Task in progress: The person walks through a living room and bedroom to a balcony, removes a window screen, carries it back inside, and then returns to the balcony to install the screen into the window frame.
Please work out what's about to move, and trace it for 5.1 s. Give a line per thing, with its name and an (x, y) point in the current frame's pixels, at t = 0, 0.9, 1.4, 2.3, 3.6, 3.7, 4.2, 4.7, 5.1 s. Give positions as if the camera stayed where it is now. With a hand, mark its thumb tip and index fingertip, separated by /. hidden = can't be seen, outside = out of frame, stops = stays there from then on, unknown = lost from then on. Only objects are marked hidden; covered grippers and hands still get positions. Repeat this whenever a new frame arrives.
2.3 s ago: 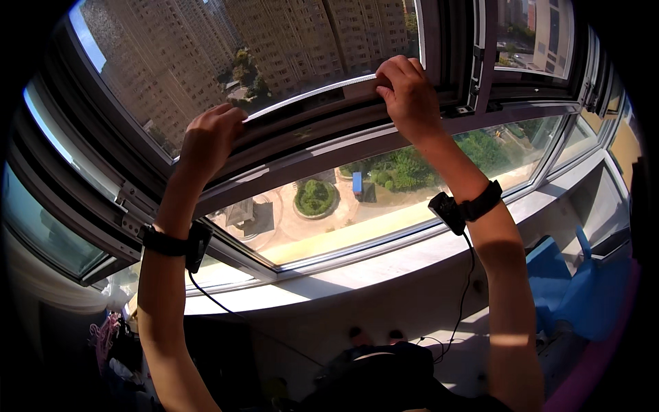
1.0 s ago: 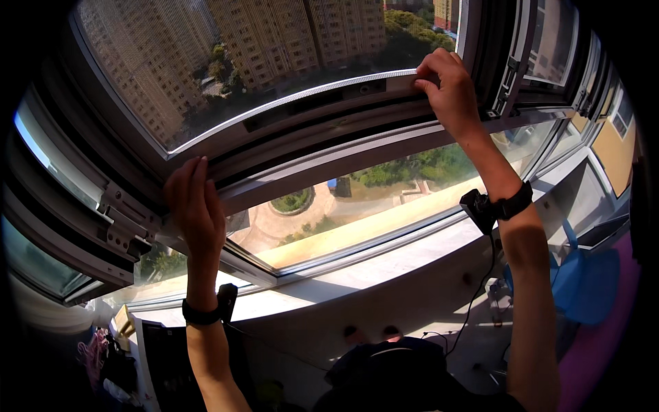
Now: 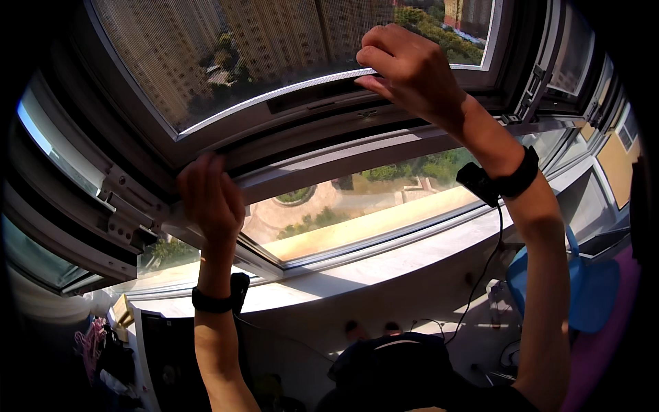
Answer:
left hand: (225, 173)/(222, 158) (226, 171)/(222, 159) (227, 173)/(223, 162) (222, 172)/(222, 164) (227, 172)/(227, 166) (227, 172)/(227, 166) (226, 177)/(225, 173) stops
right hand: (368, 78)/(373, 63) (380, 77)/(379, 78) (377, 78)/(375, 80) (435, 124)/(421, 100) (304, 165)/(320, 111) (313, 166)/(323, 110) (402, 89)/(392, 80) (400, 105)/(372, 88) (406, 98)/(397, 95)

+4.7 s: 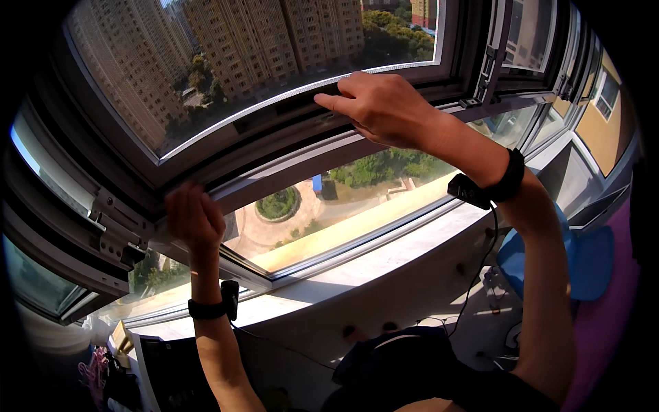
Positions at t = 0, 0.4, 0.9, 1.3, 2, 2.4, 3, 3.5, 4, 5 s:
left hand: (201, 191)/(201, 189) (200, 191)/(200, 191) (201, 188)/(202, 190) (204, 188)/(203, 188) (206, 187)/(205, 188) (204, 190)/(204, 185) (178, 181)/(167, 178) (177, 184)/(160, 179) (188, 178)/(184, 177) (289, 223)/(284, 212)
right hand: (354, 106)/(325, 93) (360, 98)/(350, 96) (346, 85)/(359, 78) (321, 82)/(321, 75) (323, 81)/(320, 72) (324, 82)/(330, 57) (461, 267)/(470, 247) (492, 322)/(500, 311) (483, 368)/(487, 368) (513, 378)/(511, 384)

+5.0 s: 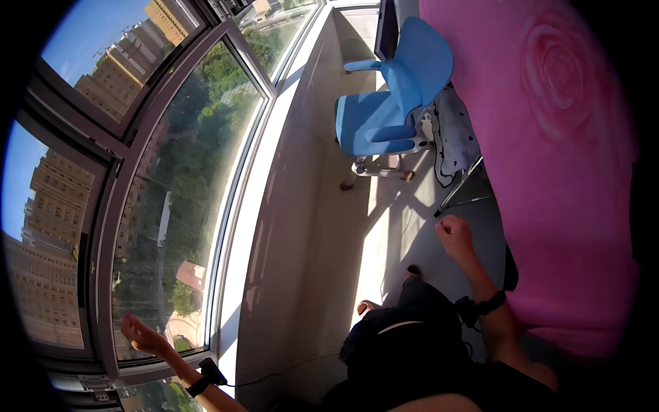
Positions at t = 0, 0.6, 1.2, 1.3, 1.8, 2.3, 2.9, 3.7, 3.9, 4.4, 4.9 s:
gray-framed mesh window screen: (387, 29) (387, 29) (387, 29) (387, 29) (389, 20) (365, 15) (336, 0) (278, 20) (247, 37) (214, 90) (221, 120)
left hand: (130, 317)/(129, 313) (308, 144)/(310, 143) (379, 26)/(375, 24) (382, 19)/(376, 17) (390, 14)/(381, 14) outside outside (241, 26)/(240, 49) (190, 113)/(192, 152) (170, 333)/(175, 329) (213, 398)/(228, 366)
right hand: (438, 225)/(445, 230) (477, 209)/(479, 209) (465, 166)/(467, 169) (458, 156)/(461, 159) (438, 125)/(440, 128) (398, 84)/(399, 88) (375, 62)/(360, 76) (354, 54)/(346, 66) (342, 56)/(337, 72) (338, 68)/(331, 87) (346, 74)/(338, 93)

